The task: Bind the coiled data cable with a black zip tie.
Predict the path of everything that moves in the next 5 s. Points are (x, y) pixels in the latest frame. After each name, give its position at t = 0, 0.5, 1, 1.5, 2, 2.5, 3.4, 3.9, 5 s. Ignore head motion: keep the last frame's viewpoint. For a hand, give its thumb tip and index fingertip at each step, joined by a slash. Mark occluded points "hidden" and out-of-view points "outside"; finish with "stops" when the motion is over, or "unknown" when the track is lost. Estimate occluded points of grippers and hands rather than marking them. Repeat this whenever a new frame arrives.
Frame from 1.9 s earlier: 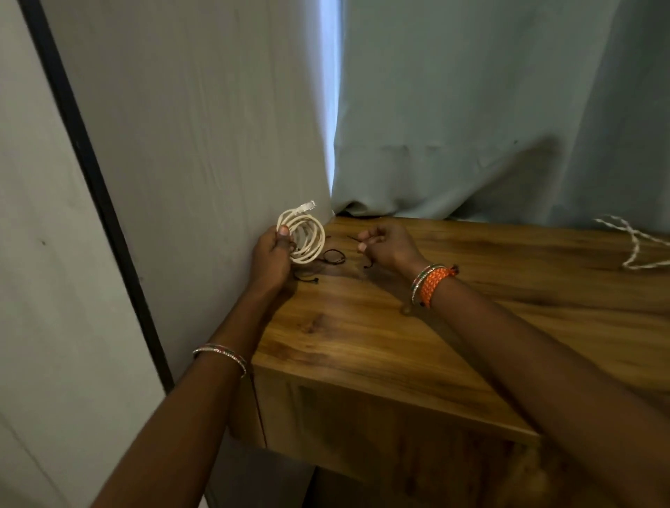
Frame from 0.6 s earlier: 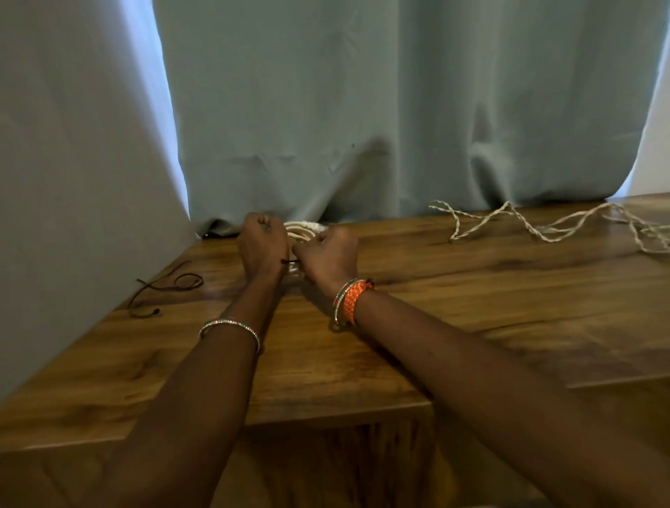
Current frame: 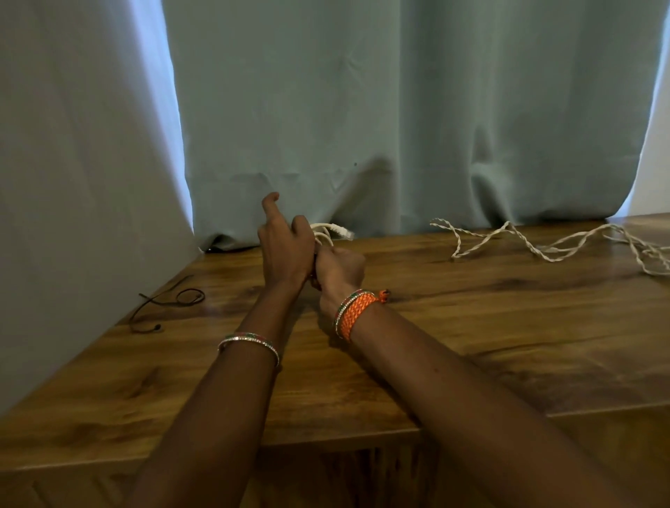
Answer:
white data cable: (322, 236) (320, 238) (316, 242) (311, 283) (328, 285) (338, 277) (335, 287) (335, 299) (342, 282)
black zip tie: hidden hidden hidden (304, 247) (328, 249) (336, 237) (330, 234) (335, 254) (351, 227)
left hand: (294, 219)/(280, 195) (293, 227)/(303, 245) (291, 218)/(298, 242) (301, 221)/(299, 250) (323, 221)/(334, 247) (329, 232)/(339, 250) (324, 229)/(333, 251) (326, 238)/(332, 261) (347, 234)/(349, 237)
right hand: (312, 248)/(311, 253) (309, 249)/(307, 247) (310, 254)/(308, 256) (308, 251)/(306, 246) (334, 226)/(330, 228) (342, 221)/(341, 215) (335, 217)/(331, 216) (334, 236)/(328, 237) (368, 223)/(361, 217)

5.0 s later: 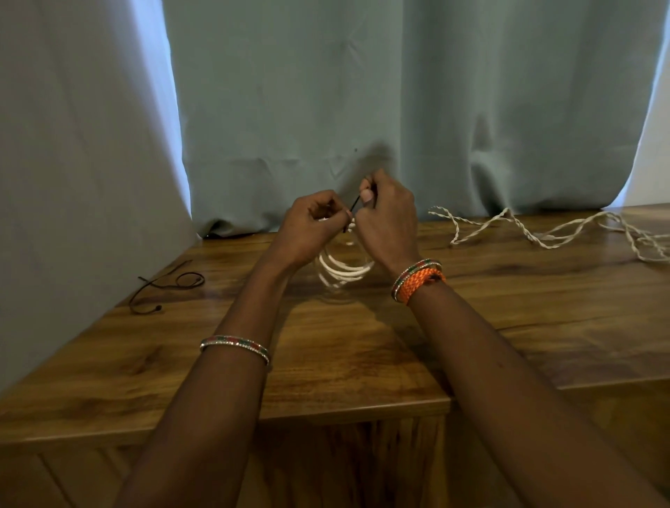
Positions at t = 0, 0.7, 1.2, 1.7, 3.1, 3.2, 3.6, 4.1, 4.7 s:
white data cable: (343, 264) (359, 267) (367, 258) (364, 270) (353, 270) (352, 270) (343, 275) (336, 284) (335, 288)
black zip tie: (353, 208) (360, 216) (377, 214) (372, 221) (365, 236) (366, 237) (366, 238) (360, 252) (363, 259)
left hand: (349, 216)/(351, 219) (360, 227)/(361, 218) (375, 233)/(375, 217) (371, 239)/(366, 233) (368, 247)/(366, 238) (368, 249)/(365, 240) (363, 256)/(363, 247) (358, 267)/(364, 254) (353, 274)/(366, 268)
right hand: (370, 205)/(363, 198) (354, 208)/(362, 212) (374, 195)/(380, 201) (364, 213)/(376, 220) (368, 230)/(364, 227) (368, 229)/(364, 224) (364, 232)/(358, 230) (364, 244)/(357, 244) (391, 248)/(359, 250)

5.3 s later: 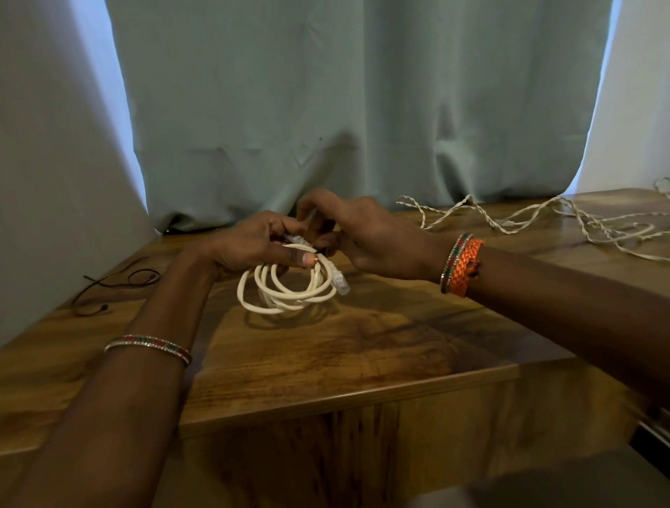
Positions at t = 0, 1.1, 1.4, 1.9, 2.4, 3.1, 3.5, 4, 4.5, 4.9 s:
white data cable: (290, 281) (290, 286) (291, 288) (288, 296) (282, 295) (286, 304) (287, 302) (287, 301) (285, 298) (281, 300)
black zip tie: (318, 249) (323, 257) (325, 261) (324, 269) (322, 271) (318, 279) (317, 276) (320, 275) (319, 269) (316, 271)
left hand: (314, 265)/(328, 254) (315, 272)/(331, 261) (314, 275)/(336, 268) (316, 281)/(337, 278) (317, 287)/(327, 280) (314, 293)/(322, 288) (315, 290)/(324, 281) (316, 288)/(328, 278) (314, 287)/(329, 280) (306, 287)/(323, 290)
right hand: (328, 237)/(303, 209) (330, 239)/(327, 208) (334, 257)/(316, 230) (337, 264)/(302, 238) (328, 260)/(318, 255) (324, 277)/(317, 273) (322, 275)/(323, 248) (323, 266)/(313, 253) (327, 262)/(320, 251) (321, 264)/(315, 255)

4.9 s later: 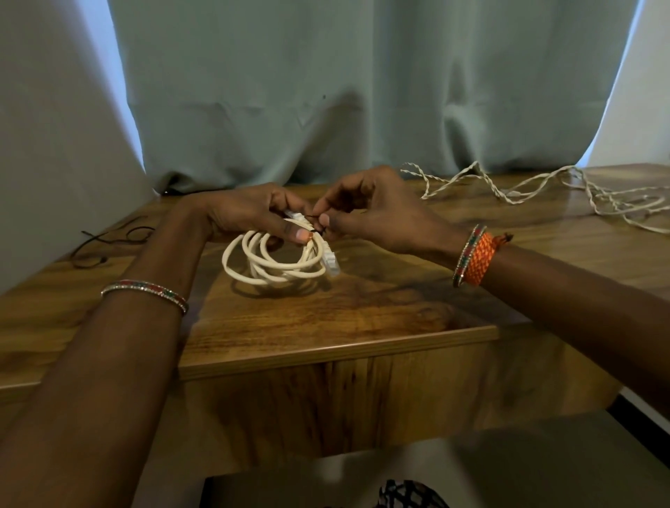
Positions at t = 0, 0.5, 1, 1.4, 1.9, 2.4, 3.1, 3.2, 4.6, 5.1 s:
white data cable: (278, 255) (280, 260) (279, 267) (278, 268) (281, 268) (292, 255) (300, 239) (304, 238) (329, 244) (311, 240)
black zip tie: (315, 227) (319, 235) (320, 244) (319, 247) (319, 247) (325, 226) (318, 214) (319, 214) (339, 205) (314, 205)
left hand: (305, 243)/(322, 245) (309, 251)/(321, 246) (319, 256)/(327, 253) (309, 260)/(324, 257) (322, 259)/(328, 255) (319, 239)/(330, 235) (323, 207)/(328, 219) (322, 203)/(329, 214) (345, 185)/(342, 200) (320, 182)/(322, 190)
right hand: (320, 220)/(314, 211) (327, 225)/(318, 223) (328, 235)/(320, 235) (325, 234)/(318, 236) (333, 241)/(316, 225) (331, 220)/(325, 183) (323, 202)/(325, 196) (330, 197)/(329, 198) (348, 198)/(345, 190) (318, 209)/(323, 198)

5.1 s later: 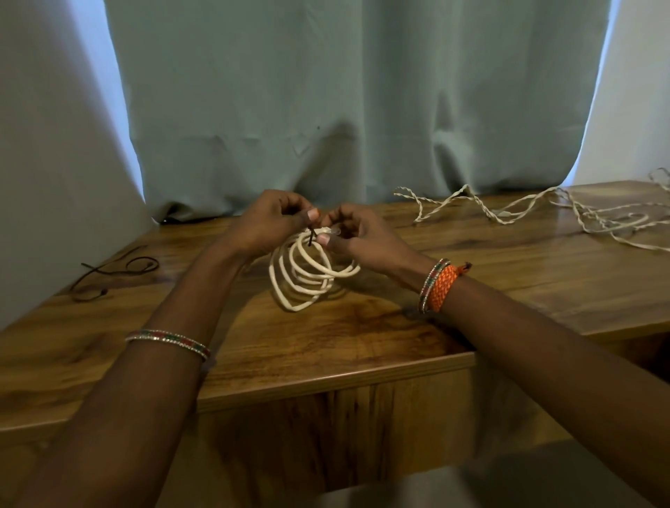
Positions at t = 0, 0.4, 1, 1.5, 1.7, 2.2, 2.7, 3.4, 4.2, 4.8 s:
white data cable: (309, 268) (307, 262) (307, 262) (303, 260) (310, 259) (304, 258) (308, 247) (311, 244) stops
black zip tie: (311, 235) (314, 229) (311, 234) (301, 228) (304, 223) (291, 216) (294, 213) (304, 210) (305, 214) (316, 212)
left hand: (317, 212)/(318, 220) (314, 235)/(327, 221) (318, 217)/(318, 220) (294, 211)/(304, 214) (295, 211)/(305, 212) (287, 210)/(293, 208) (281, 203)/(294, 201) (295, 194)/(302, 203) (293, 193)/(302, 193) (289, 200)/(308, 205)
right hand: (315, 238)/(320, 228) (317, 230)/(327, 228) (315, 231)/(330, 226) (320, 239)/(331, 234) (329, 226)/(325, 218) (294, 213)/(303, 214) (291, 212)/(293, 200) (308, 208)/(309, 207) (318, 207)/(314, 207) (330, 199)/(325, 194)

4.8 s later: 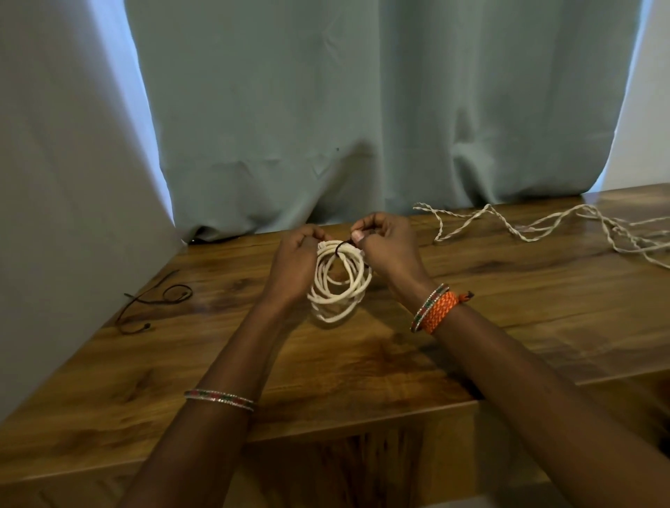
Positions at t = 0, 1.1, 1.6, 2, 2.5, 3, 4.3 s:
white data cable: (339, 279) (338, 290) (334, 274) (339, 231) (357, 252) (347, 252) (382, 235)
black zip tie: (341, 247) (330, 258) (325, 226) (327, 229) hidden hidden hidden
left hand: (316, 236)/(334, 242) (330, 240)/(330, 245) (325, 225)/(328, 225) (321, 228)/(330, 226) (303, 240)/(310, 238) (289, 243)/(289, 233) (291, 226)/(285, 247)
right hand: (354, 233)/(350, 231) (334, 251)/(337, 243) (321, 238)/(328, 235) (322, 238)/(331, 237) (367, 267)/(366, 267) (382, 264)/(382, 266) (378, 235)/(381, 243)

